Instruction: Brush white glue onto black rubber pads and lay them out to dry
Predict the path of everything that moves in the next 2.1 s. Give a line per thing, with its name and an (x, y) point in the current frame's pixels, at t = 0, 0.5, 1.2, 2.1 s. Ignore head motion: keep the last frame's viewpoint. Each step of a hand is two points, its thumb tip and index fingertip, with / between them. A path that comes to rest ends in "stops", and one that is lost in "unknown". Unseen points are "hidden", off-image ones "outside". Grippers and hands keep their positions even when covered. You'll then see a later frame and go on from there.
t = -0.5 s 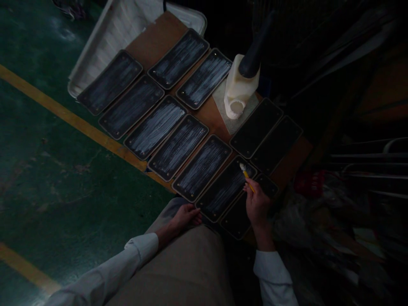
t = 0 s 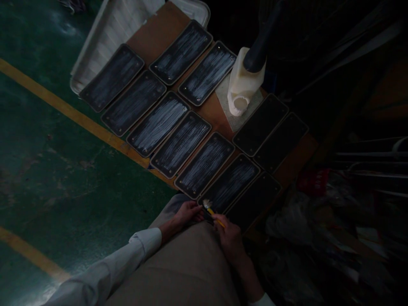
yellow-handled glue brush: (214, 215) (242, 182) (230, 199) (230, 212)
right hand: (218, 222)/(212, 217) (251, 185)/(248, 182) (236, 206)/(231, 200) (231, 221)/(227, 215)

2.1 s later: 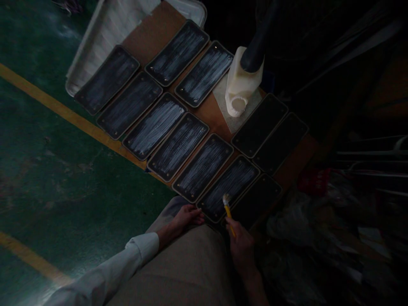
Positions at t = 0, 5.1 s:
yellow-handled glue brush: (229, 215) (250, 111)
right hand: (230, 225)/(226, 219) (254, 112)/(255, 113)

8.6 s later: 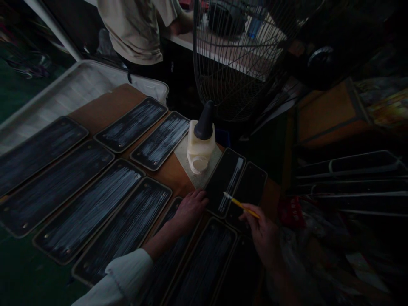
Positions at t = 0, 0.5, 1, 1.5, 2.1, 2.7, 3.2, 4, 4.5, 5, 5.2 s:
yellow-handled glue brush: (241, 206) (244, 161) (224, 215) (239, 161) (217, 207) (222, 219) (278, 182) (263, 237) (270, 181) (255, 236) (263, 221)
left hand: (204, 207)/(209, 203) (204, 207)/(209, 203) (204, 206)/(208, 203) (200, 207)/(205, 202) (201, 206)/(203, 204) (199, 206)/(202, 204) (233, 229)/(236, 226) stops
right hand: (246, 211)/(242, 206) (246, 161)/(243, 159) (228, 219)/(224, 215) (239, 161)/(237, 159) (219, 212)/(215, 207) (230, 225)/(224, 220) (280, 184)/(276, 180) (270, 240)/(262, 235) (273, 184)/(268, 180) (260, 239)/(252, 235) (269, 225)/(262, 221)

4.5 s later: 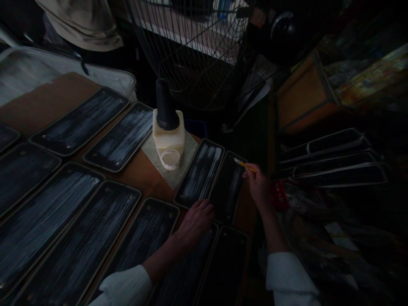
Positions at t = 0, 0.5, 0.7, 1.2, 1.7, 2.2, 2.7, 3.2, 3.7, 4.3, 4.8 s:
yellow-handled glue brush: (246, 167) (232, 225) (239, 208) (235, 164) (227, 219) (230, 228) (244, 221) (265, 264) (260, 280) outside outside
left hand: (214, 221)/(215, 218) (213, 220)/(215, 218) (213, 221)/(214, 218) (211, 223)/(213, 220) (211, 222)/(212, 220) (210, 223)/(212, 219) (210, 224)/(212, 221) (213, 254)/(216, 249) outside outside outside
right hand: (248, 169)/(245, 166) (235, 228)/(230, 224) (244, 211)/(238, 208) (236, 167)/(233, 164) (232, 222)/(226, 217) (236, 232)/(230, 227) (248, 231)/(243, 225) (276, 280)/(267, 264) (264, 302)/(257, 283) outside outside

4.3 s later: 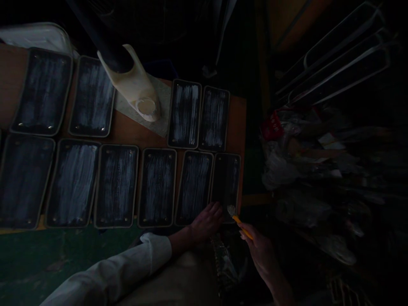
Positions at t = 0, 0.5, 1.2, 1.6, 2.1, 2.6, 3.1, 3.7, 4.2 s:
yellow-handled glue brush: (240, 224) (248, 203) (237, 179) (230, 229) (236, 181) (227, 227) (230, 204) (223, 191) (229, 223)
left hand: (222, 223)/(223, 216) (219, 252)/(220, 251) (217, 221)/(217, 224) (218, 221)/(218, 225) (217, 225)/(216, 224) unknown
right hand: (243, 232)/(238, 226) (253, 214)/(249, 206) (239, 188)/(234, 181) (237, 241)/(228, 235) (239, 192)/(234, 184) (232, 237)/(225, 231) (236, 206)/(232, 204) (227, 202)/(223, 196) (236, 223)/(231, 222)

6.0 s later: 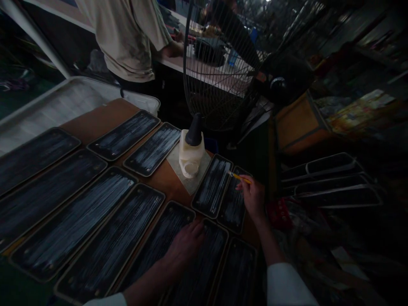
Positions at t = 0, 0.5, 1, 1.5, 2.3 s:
yellow-handled glue brush: (239, 178) (232, 167) (229, 172) (219, 187) (218, 198)
left hand: (199, 242)/(208, 238) (199, 223)/(205, 215) stops
right hand: (243, 179)/(240, 178) (232, 166)/(230, 166) (231, 172)/(229, 172) (221, 183)/(218, 184) (220, 199)/(216, 198)

